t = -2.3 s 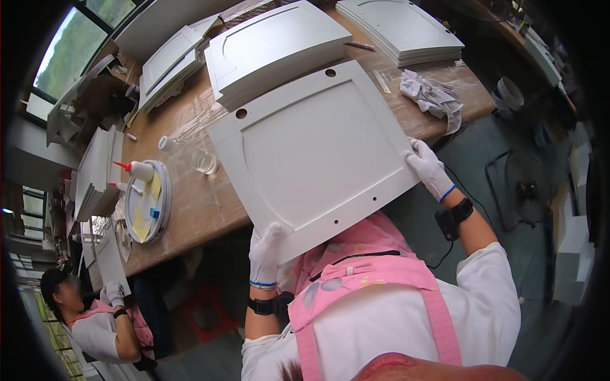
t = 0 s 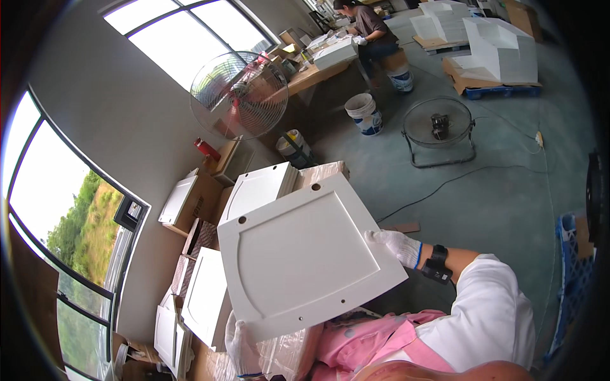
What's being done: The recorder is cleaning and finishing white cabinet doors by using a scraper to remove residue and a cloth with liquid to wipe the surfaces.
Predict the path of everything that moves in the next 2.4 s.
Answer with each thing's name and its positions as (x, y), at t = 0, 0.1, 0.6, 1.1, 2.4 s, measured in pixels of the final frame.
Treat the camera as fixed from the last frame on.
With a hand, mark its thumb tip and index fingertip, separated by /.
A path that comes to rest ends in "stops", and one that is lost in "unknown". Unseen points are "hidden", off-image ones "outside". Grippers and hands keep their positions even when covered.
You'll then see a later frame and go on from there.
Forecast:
white cabinet door with hinge holes: (307, 255) (300, 240) (244, 189) (241, 197) (237, 206)
left hand: (237, 320)/(236, 310) (241, 328)/(239, 321) (279, 374)/(268, 373) (282, 376)/(278, 373) (281, 377)/(277, 375)
right hand: (368, 233)/(359, 240) (359, 222)/(352, 230) (284, 167)/(284, 171) (262, 184)/(266, 185) (262, 234)/(255, 218)

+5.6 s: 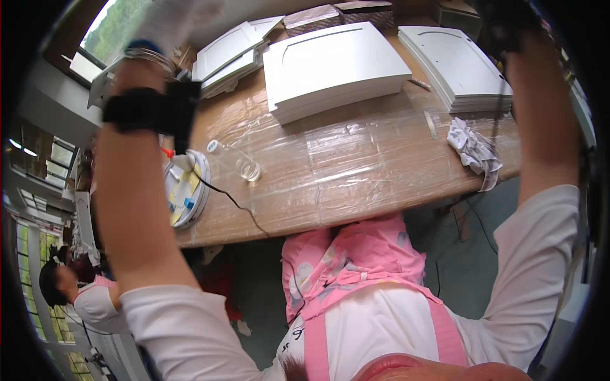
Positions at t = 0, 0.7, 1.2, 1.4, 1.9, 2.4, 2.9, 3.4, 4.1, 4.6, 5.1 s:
white cabinet door with arched panel: (334, 59) (339, 66) (356, 88) (367, 114) (370, 192) (368, 193) (366, 197) (366, 197) (363, 199) stops
small metal scraper blade: (431, 125) (431, 125) (431, 125) (431, 125) (431, 125) (431, 125) (434, 121) (430, 123) (420, 134) (418, 135) (416, 140)
left hand: outside (293, 101)/(285, 109) (289, 113)/(294, 122) (291, 152)/(294, 158) (289, 234)/(297, 233) (293, 235)/(306, 236) (292, 236)/(300, 240) (295, 231)/(305, 236) (298, 196)/(282, 178) (304, 199)/(292, 173) unknown

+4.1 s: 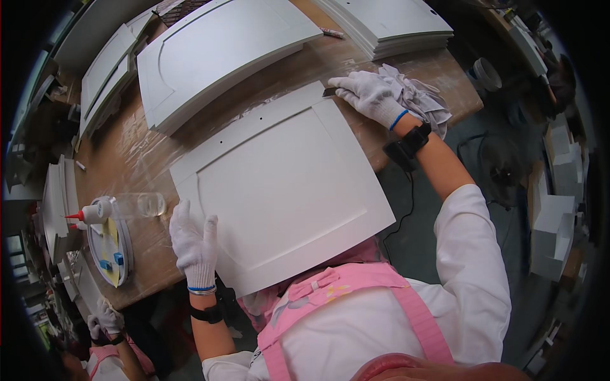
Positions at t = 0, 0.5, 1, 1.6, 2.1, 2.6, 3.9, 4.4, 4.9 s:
white cabinet door with arched panel: (281, 189) (281, 188) (281, 188) (281, 189) (282, 189) (281, 186) (278, 181) (279, 176) (285, 177)
small metal scraper blade: (330, 91) (327, 93) (326, 98) (323, 99) (322, 101) (347, 107) (380, 169) (372, 174) (392, 169)
left hand: (206, 219)/(182, 205) (217, 214)/(193, 190) unknown
right hand: (339, 90)/(331, 82) (338, 97)/(326, 87) (338, 99)/(324, 90) (335, 99)/(322, 91) (332, 101)/(319, 94) (355, 113)/(351, 112) (380, 175)/(380, 177) (370, 184)/(369, 182) (387, 177)/(384, 179)

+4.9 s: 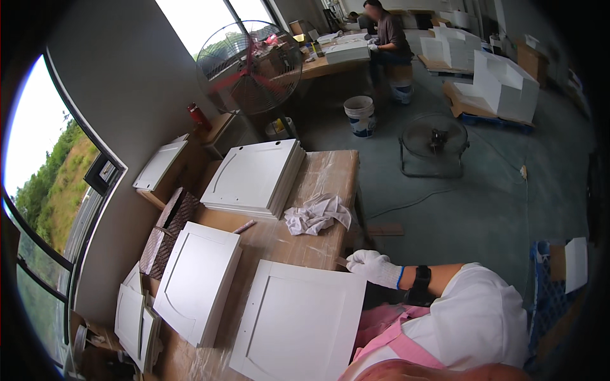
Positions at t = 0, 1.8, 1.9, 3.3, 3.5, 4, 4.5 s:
small metal scraper blade: (342, 262) (291, 265) (290, 268) (276, 283) (278, 274) stops
left hand: outside outside/(264, 374) outside/(266, 374) outside/(270, 377) stops
right hand: (347, 268)/(349, 270) (295, 275)/(291, 269) (294, 275)/(291, 271) (281, 287)/(275, 279) (281, 279)/(279, 270) (280, 274)/(281, 271) (277, 274)/(280, 274)

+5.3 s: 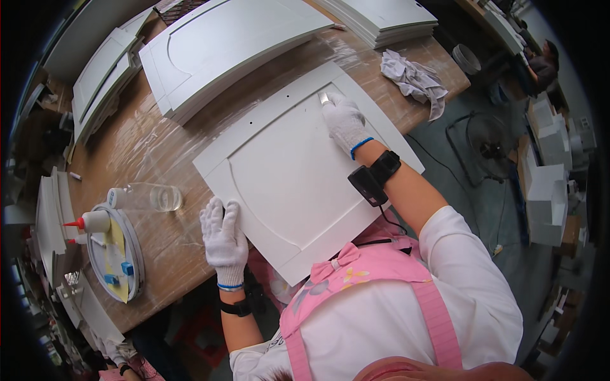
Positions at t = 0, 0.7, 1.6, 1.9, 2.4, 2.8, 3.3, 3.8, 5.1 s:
white cabinet door with arched panel: (305, 170) (306, 170) (301, 163) (291, 164) (288, 165) (295, 164) (300, 160) (302, 166) (303, 167)
small metal scraper blade: (324, 99) (318, 102) (310, 103) (305, 101) (301, 101) (305, 101) (306, 100) (318, 100) (326, 94)
left hand: (232, 225)/(231, 203) (233, 225)/(233, 204) (234, 220)/(230, 203) (234, 227)/(217, 208) (216, 216)/(212, 204) (227, 215)/(222, 204) (230, 218)/(227, 205) (227, 223)/(226, 205) (230, 227)/(231, 206)
right hand: (321, 103)/(323, 99) (319, 106)/(319, 95) (312, 98)/(307, 106) (305, 105)/(300, 104) (301, 104)/(297, 103) (305, 102)/(300, 102) (309, 104)/(301, 97) (317, 104)/(314, 104) (323, 102)/(322, 100)

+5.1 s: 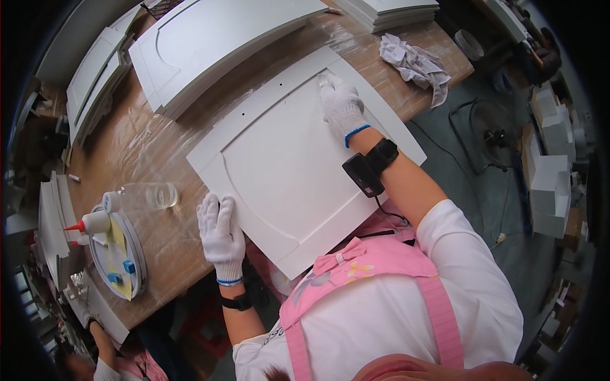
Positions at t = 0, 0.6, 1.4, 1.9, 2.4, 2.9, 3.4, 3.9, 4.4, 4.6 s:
white cabinet door with arched panel: (300, 157) (301, 159) (301, 161) (301, 160) (302, 157) (302, 156) (301, 156) (303, 157) (312, 157) (314, 156)
small metal scraper blade: (323, 81) (318, 84) (325, 83) (322, 81) (323, 82) (339, 71) (337, 68) (381, 73) (417, 142) (414, 152)
right hand: (320, 90)/(319, 87) (316, 88)/(316, 87) (320, 86)/(321, 86) (323, 82)/(327, 79) (320, 90)/(320, 85) (342, 77)/(341, 66) (336, 79)/(330, 66) (388, 82)/(382, 83) (422, 150)/(416, 140) (417, 158)/(416, 143)

